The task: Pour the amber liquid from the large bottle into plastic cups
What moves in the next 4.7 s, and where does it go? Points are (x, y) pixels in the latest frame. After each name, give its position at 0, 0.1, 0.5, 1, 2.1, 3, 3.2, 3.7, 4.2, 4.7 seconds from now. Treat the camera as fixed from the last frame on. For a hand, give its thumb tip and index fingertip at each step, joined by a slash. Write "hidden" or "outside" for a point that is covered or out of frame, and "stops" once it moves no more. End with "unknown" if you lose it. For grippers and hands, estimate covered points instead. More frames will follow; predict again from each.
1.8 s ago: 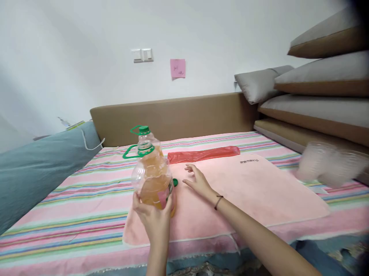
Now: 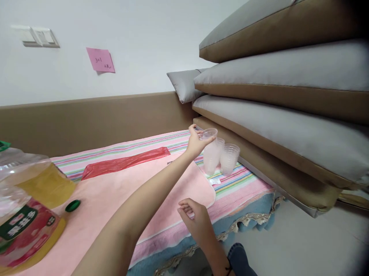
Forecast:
large open bottle of amber liquid: (23, 226) (23, 226) (23, 226) (23, 226) (42, 229) (43, 237) (44, 238) (81, 239) outside outside
clear plastic cup: (209, 140) (203, 135) (125, 189) (140, 205) (144, 208) stops
left hand: (214, 138)/(197, 125) (206, 134)/(188, 122) (139, 198)/(126, 176) (128, 216)/(116, 187) outside outside outside outside/(12, 248) outside/(21, 252) outside/(13, 258)
right hand: (180, 208)/(178, 207) (180, 208)/(177, 207) (171, 215)/(172, 212) (153, 223)/(158, 217) outside/(16, 254) outside/(39, 221) outside/(27, 229) outside/(57, 235) outside/(72, 255) (104, 254)/(47, 274)

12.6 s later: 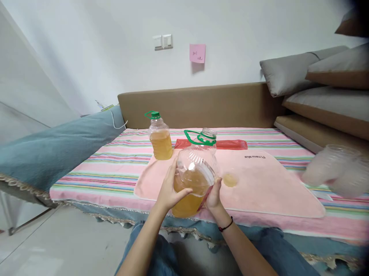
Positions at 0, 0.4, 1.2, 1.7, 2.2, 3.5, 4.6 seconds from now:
large open bottle of amber liquid: (194, 176) (176, 167) (160, 162) (146, 152) stops
clear plastic cup: (231, 179) (231, 179) (231, 179) (231, 179) (227, 173) (257, 142) (261, 149)
left hand: (192, 189)/(178, 159) (160, 171)/(158, 156) (144, 161)/(144, 153) (182, 176)/(172, 166) (240, 178)/(225, 162) (266, 143)/(260, 137) (345, 156)/(326, 130)
right hand: (220, 176)/(192, 168) (176, 161)/(174, 152) (175, 155)/(179, 146) (262, 177)/(270, 193) (253, 183)/(259, 191) (253, 189)/(248, 187) (248, 190)/(245, 186)

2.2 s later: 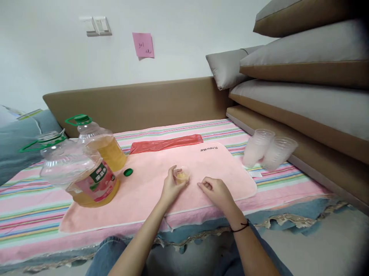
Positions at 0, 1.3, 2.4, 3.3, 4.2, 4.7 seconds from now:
clear plastic cup: (181, 176) (211, 137) (214, 144) stops
clear plastic cup: hidden (256, 138) (257, 138) (172, 154) (177, 189) (180, 191)
left hand: (189, 181)/(177, 166) (217, 137)/(212, 133) (264, 144)/(251, 122) (189, 159)/(175, 140) (182, 195)/(169, 170) (84, 183)/(71, 179)
right hand: (199, 185)/(205, 192) (200, 190)/(198, 188) (197, 192)/(197, 186) (196, 192)/(197, 183) (197, 196)/(197, 190) (184, 194)/(182, 189)

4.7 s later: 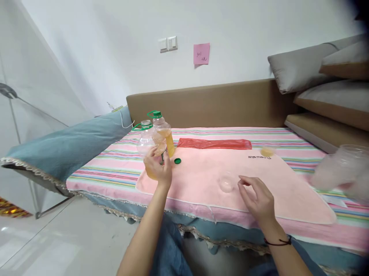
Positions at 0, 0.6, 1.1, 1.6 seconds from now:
large open bottle of amber liquid: (151, 151) (154, 155) (155, 155) (172, 164)
left hand: (165, 153)/(157, 149) (139, 157)/(150, 157) (138, 156)/(152, 153) (160, 172)/(164, 157)
right hand: (240, 185)/(238, 179) (172, 185)/(174, 170) (151, 167)/(167, 149) (170, 175)/(183, 164)

